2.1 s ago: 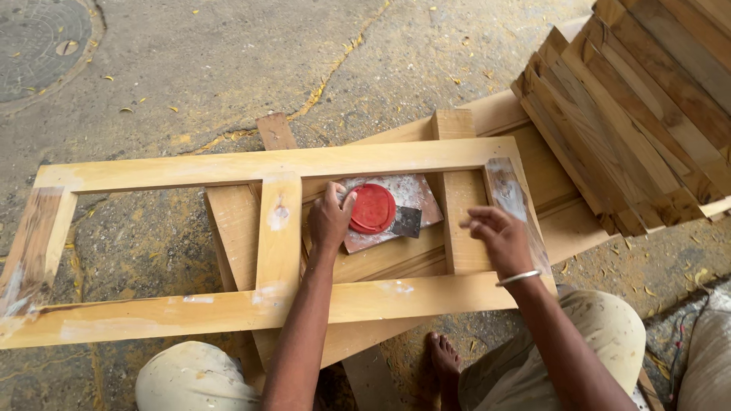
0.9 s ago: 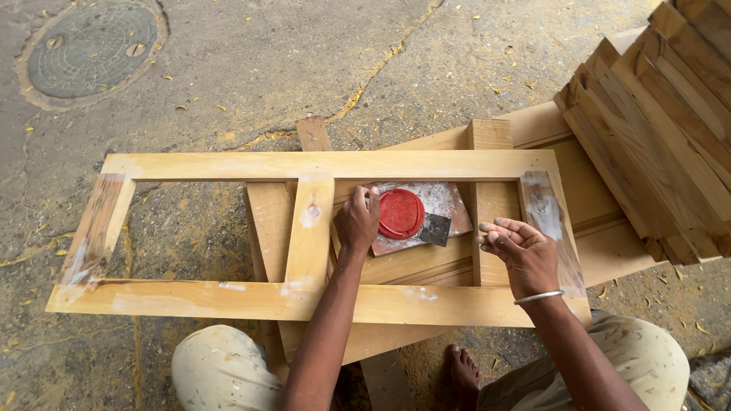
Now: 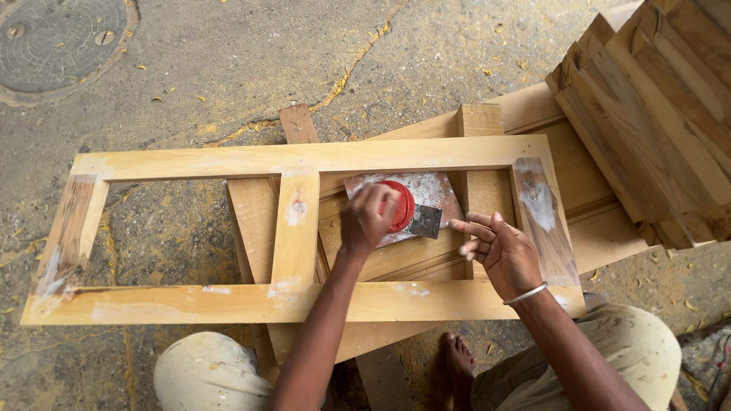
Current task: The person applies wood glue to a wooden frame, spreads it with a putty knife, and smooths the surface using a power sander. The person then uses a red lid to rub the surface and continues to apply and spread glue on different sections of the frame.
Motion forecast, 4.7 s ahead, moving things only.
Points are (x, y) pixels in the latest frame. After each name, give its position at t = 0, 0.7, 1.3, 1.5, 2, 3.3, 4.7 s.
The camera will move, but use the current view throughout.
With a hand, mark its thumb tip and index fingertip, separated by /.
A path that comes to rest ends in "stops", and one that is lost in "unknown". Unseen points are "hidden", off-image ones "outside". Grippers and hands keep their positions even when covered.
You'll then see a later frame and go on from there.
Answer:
left hand: (395, 193)/(390, 196) (440, 239)/(443, 225) (436, 236)/(437, 229) (434, 234)/(435, 226) (437, 236)/(433, 237) (436, 235)/(428, 232) (435, 232)/(432, 229)
right hand: (500, 213)/(471, 216) (495, 218)/(463, 212) (490, 220)/(466, 208) (490, 220)/(465, 209) (473, 216)/(467, 209) (503, 204)/(470, 209) (471, 238)/(474, 214)

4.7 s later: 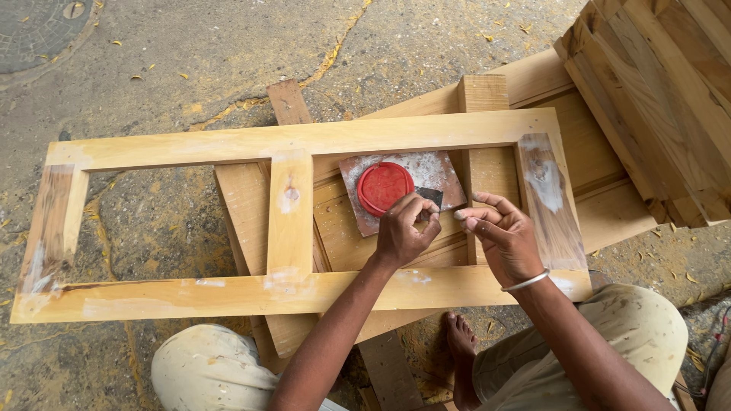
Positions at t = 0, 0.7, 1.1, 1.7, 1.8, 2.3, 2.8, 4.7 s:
light wooden frame with middle crossbar: (290, 215) (290, 215) (290, 215) (323, 201) (322, 200) (291, 188) (281, 175) outside
left hand: (436, 215)/(432, 212) (445, 219)/(441, 215) (450, 186)/(446, 181) (182, 251)/(183, 256) (124, 276)/(129, 285) (44, 230)/(57, 265) (38, 230)/(50, 267) outside
right hand: (473, 222)/(478, 196) (447, 261)/(447, 250) (437, 281)/(439, 251) (446, 249)/(463, 242) (443, 246)/(459, 237) (385, 228)/(396, 211) (312, 195)/(333, 203) outside

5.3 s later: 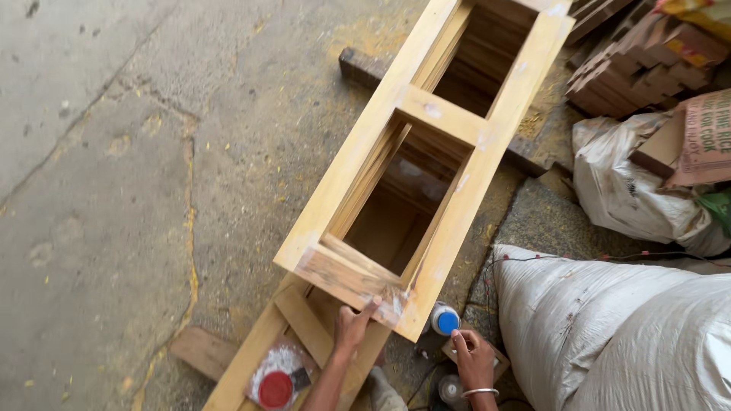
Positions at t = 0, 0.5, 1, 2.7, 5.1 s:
light wooden frame with middle crossbar: (442, 115) (365, 214) stops
flat metal putty knife: (300, 378) (300, 378) (300, 378) (426, 249) (409, 260)
left hand: (375, 303)/(371, 317) (298, 366)/(294, 381) (301, 364)/(273, 336) (307, 172)/(287, 159) unknown
right hand: (457, 334)/(457, 339) (417, 339)/(425, 344) (316, 346)/(306, 323) (413, 244)/(409, 237) (387, 252)/(381, 246)

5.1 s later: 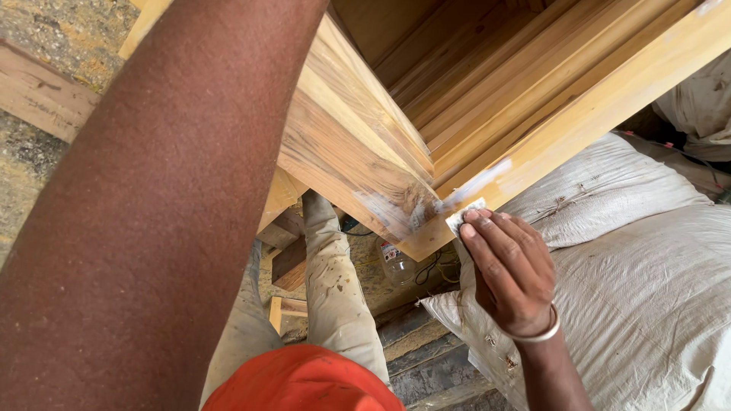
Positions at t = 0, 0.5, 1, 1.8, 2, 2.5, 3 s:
flat metal putty knife: (468, 219) (475, 199) (439, 204) (384, 212) (431, 222) (305, 341) (288, 237)
right hand: (466, 234)/(463, 221) (464, 234)/(466, 205) (403, 237)/(393, 215) (391, 215)/(379, 202) (430, 219)/(416, 208) (319, 334)/(308, 325) (290, 233)/(296, 228)

